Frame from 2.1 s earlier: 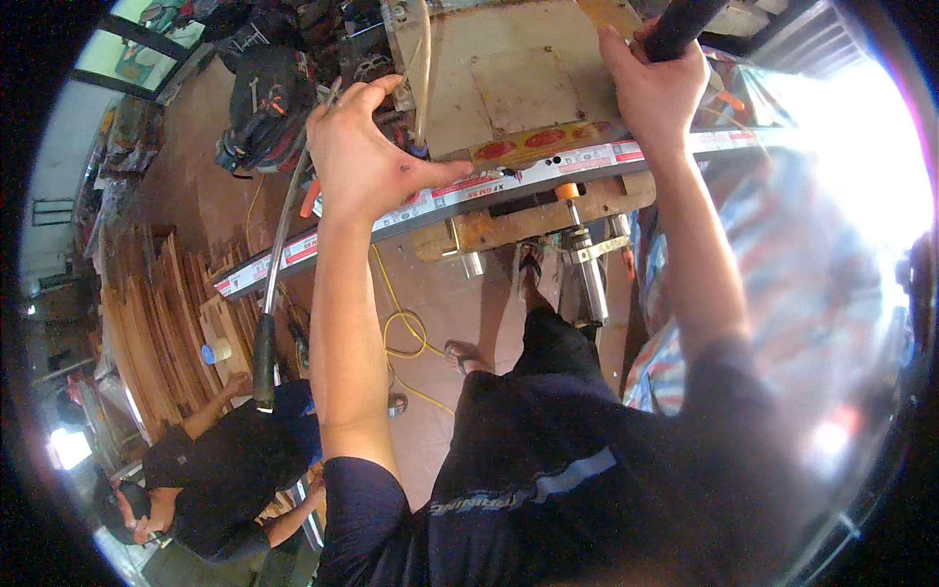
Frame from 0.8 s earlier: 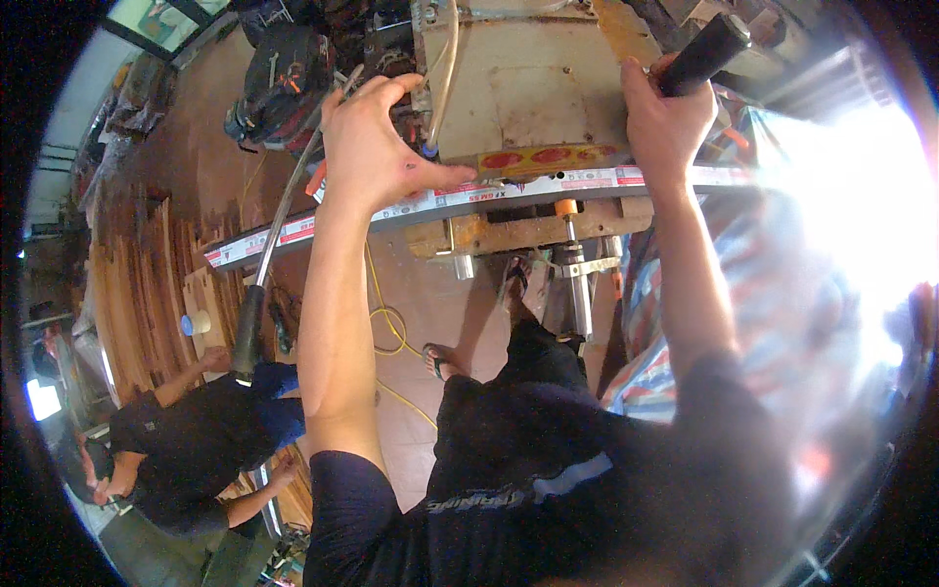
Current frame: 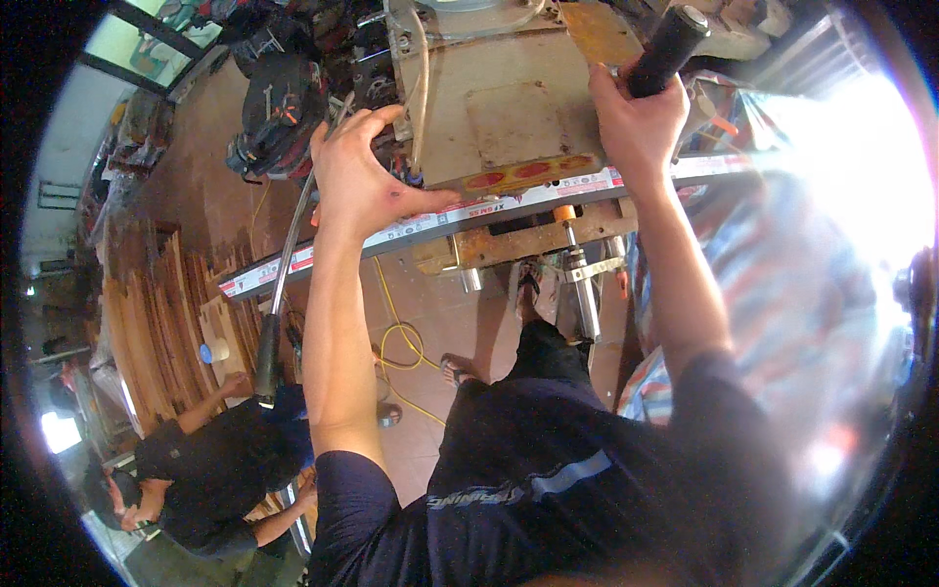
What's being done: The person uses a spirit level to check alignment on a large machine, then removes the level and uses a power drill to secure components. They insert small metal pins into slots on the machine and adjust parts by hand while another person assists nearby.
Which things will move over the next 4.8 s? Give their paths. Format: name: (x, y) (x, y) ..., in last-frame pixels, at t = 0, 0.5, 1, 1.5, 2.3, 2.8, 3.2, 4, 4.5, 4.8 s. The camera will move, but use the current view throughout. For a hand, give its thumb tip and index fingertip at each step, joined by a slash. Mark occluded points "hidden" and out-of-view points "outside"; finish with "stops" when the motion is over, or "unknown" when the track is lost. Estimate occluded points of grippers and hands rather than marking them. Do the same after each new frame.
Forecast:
beige machine head with black handle: (506, 100) (508, 90) (491, 94) (492, 94) (523, 85) (539, 83) (551, 80) (518, 84) (508, 89) (520, 81)
long metal lever with black grip: (282, 276) (282, 276) (282, 276) (282, 276) (282, 276) (282, 276) (282, 276) (254, 310) (285, 282) (296, 260)
left hand: (446, 197)/(398, 111) (438, 197)/(396, 113) (430, 203)/(387, 118) (435, 203)/(388, 119) (432, 352)/(427, 331) (372, 414)/(372, 416) (329, 334)/(331, 325) (283, 404)/(299, 364) (329, 351)/(294, 325) (399, 349)/(385, 324)
right hand: (595, 64)/(620, 79) (592, 66)/(611, 72) (577, 70)/(602, 77) (577, 72)/(598, 82) (607, 47)/(623, 69) (621, 47)/(633, 67) (627, 49)/(636, 58) (610, 50)/(620, 66) (599, 47)/(617, 64) (607, 51)/(625, 73)

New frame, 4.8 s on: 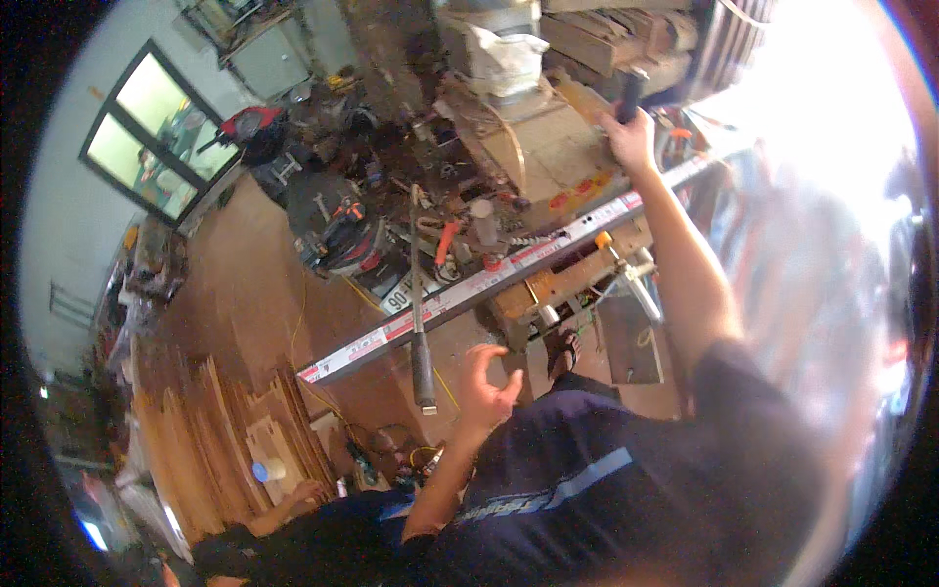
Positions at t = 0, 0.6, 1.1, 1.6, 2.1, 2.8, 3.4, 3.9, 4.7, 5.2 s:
left hand: (513, 369)/(498, 348) (574, 214)/(514, 176) (569, 207)/(507, 169) (571, 210)/(510, 172) (573, 209)/(515, 172) (580, 209)/(520, 172) stops
right hand: (598, 111)/(611, 122) (606, 118)/(623, 124) (610, 118)/(623, 121) (614, 122)/(626, 121) (617, 124)/(628, 124) (622, 124)/(634, 126) (616, 124)/(627, 123) (616, 122)/(630, 123) stops

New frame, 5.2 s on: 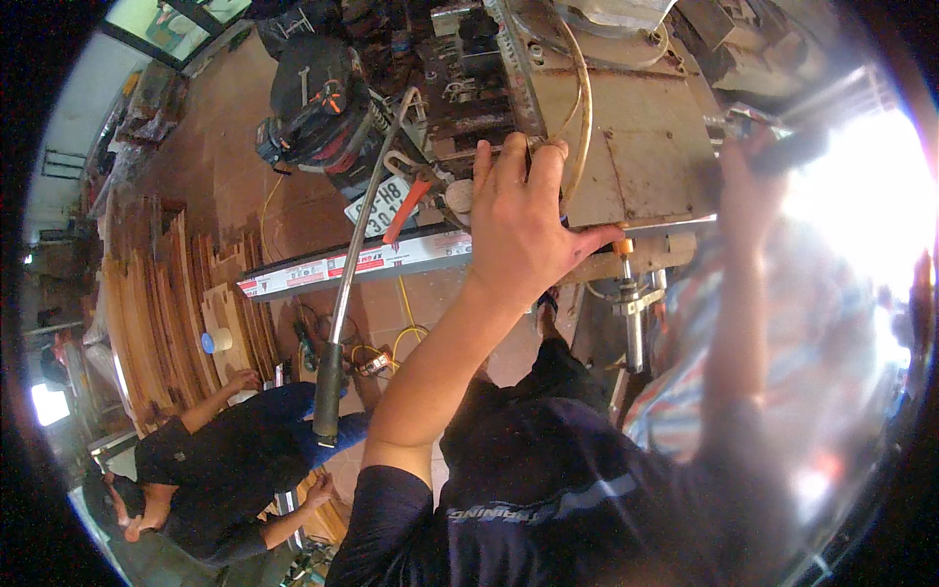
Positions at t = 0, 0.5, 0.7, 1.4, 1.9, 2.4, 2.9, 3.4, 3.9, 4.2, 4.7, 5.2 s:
beige machine head with black handle: (638, 144) (636, 138) (632, 139) (628, 135) (624, 132) (620, 134) (613, 137) (608, 139) (613, 138) (615, 138) (629, 146) (629, 139)
left hand: (618, 233)/(563, 150) (612, 234)/(559, 143) (615, 232)/(558, 144) (612, 229)/(552, 143) (603, 228)/(546, 143) (599, 230)/(542, 144) (591, 233)/(533, 147) (584, 234)/(525, 150) (588, 235)/(525, 153) (594, 238)/(535, 149) (603, 236)/(551, 158) (596, 226)/(541, 152)
right hand: (729, 142)/(746, 158) (727, 137)/(744, 151) (727, 137)/(743, 149) (725, 130)/(741, 146) (717, 132)/(732, 145) (716, 132)/(730, 149) (712, 136)/(726, 149) (705, 134)/(721, 145) (708, 137)/(725, 148) (714, 137)/(730, 147) (719, 142)/(733, 153) (709, 129)/(716, 129)

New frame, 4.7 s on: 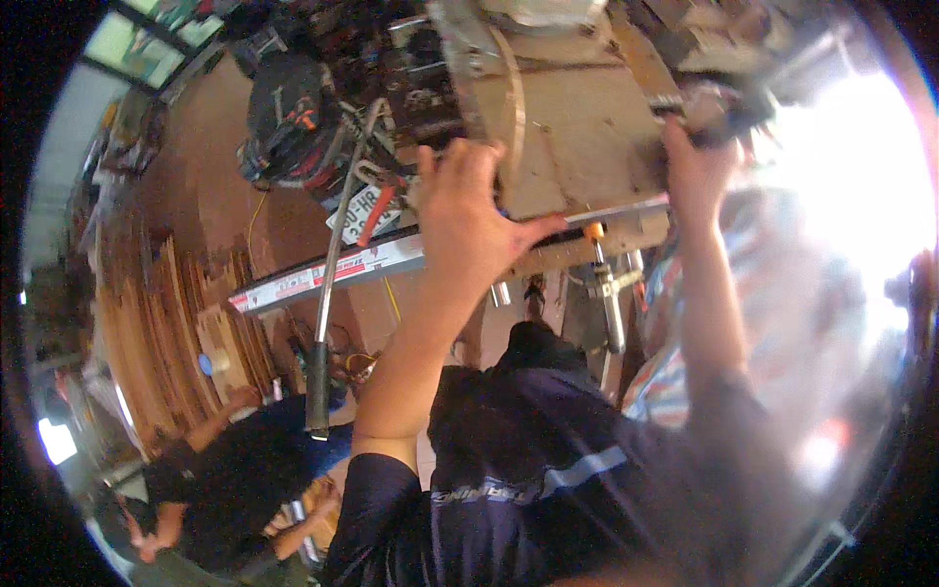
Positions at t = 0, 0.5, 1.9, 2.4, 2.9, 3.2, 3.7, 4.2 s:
beige machine head with black handle: (580, 132) (580, 127) (578, 122) (589, 116) (596, 128) (615, 151) (606, 135) (588, 118)
long metal lever with black grip: (329, 279) (329, 279) (327, 304) (239, 242) (243, 188) stops
left hand: (561, 220)/(502, 152) (555, 211)/(494, 147) (323, 437)/(309, 388) (348, 371)/(309, 342) (331, 340)/(299, 318) (272, 323)/(228, 297) (380, 322)/(360, 304) (390, 335)/(365, 311)
right hand: (672, 118)/(687, 127) (659, 107)/(667, 107) (666, 106)/(678, 113) (687, 74)/(689, 96) (719, 63)/(731, 70) (755, 51)/(793, 47) (731, 55)/(759, 47) (679, 94)/(687, 94)

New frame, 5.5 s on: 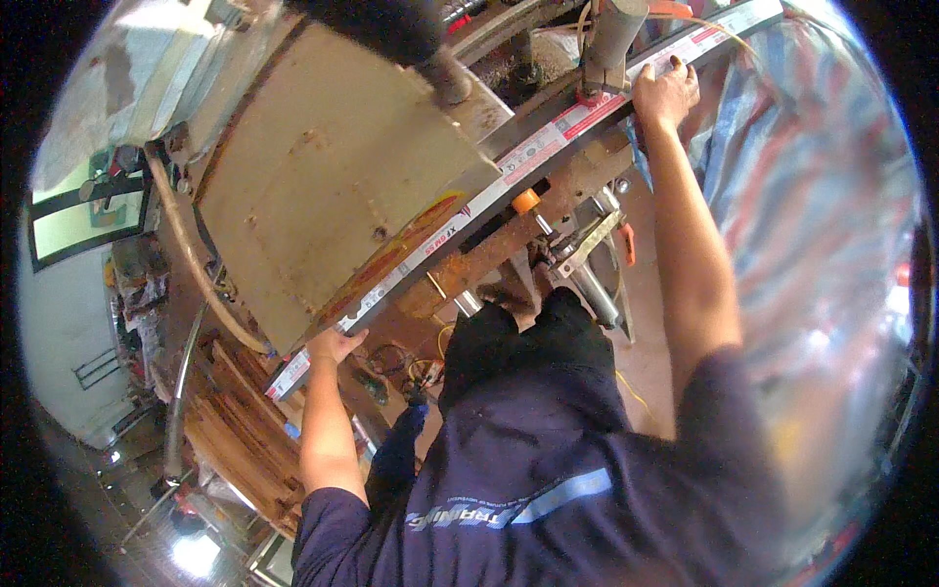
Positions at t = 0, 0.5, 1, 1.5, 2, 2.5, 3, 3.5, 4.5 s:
long aluminium bar with red and white labels: (477, 205) (473, 204) (477, 202) (482, 215) (476, 228) (450, 229) (423, 248) (434, 245) (457, 229)
left hand: (367, 340)/(335, 313) (364, 339)/(343, 316) (371, 334)/(343, 330) (375, 335)/(347, 318) (370, 327)/(344, 303) (373, 323)/(342, 298) stops
right hand: (647, 65)/(677, 58) (641, 56)/(668, 54) (644, 56)/(666, 56) (646, 56)/(668, 55) (635, 79)/(653, 63) (661, 85)/(686, 81) (479, 356)/(482, 348) (554, 388)/(562, 383) (526, 377)/(537, 375)

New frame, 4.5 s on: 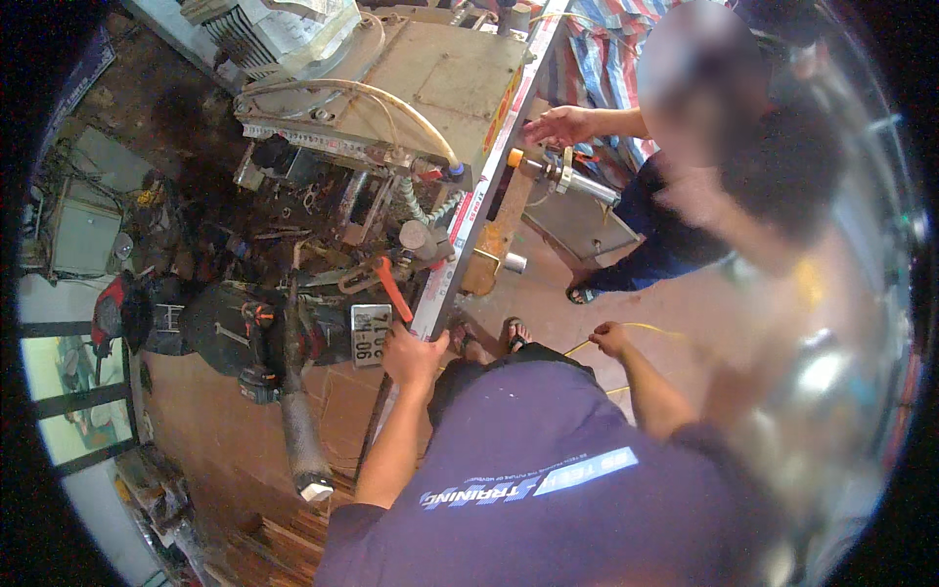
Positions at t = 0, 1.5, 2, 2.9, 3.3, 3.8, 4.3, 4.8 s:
long aluminium bar with red and white labels: (481, 198) (481, 193) (479, 192) (477, 191) (476, 181) (472, 174) stops
right hand: (585, 337)/(592, 334) (564, 328)/(572, 321) (563, 320)/(571, 315) (550, 315)/(554, 312) (521, 235)/(517, 231) (467, 182)/(460, 172) (500, 224)/(489, 215) (584, 332)/(585, 331)

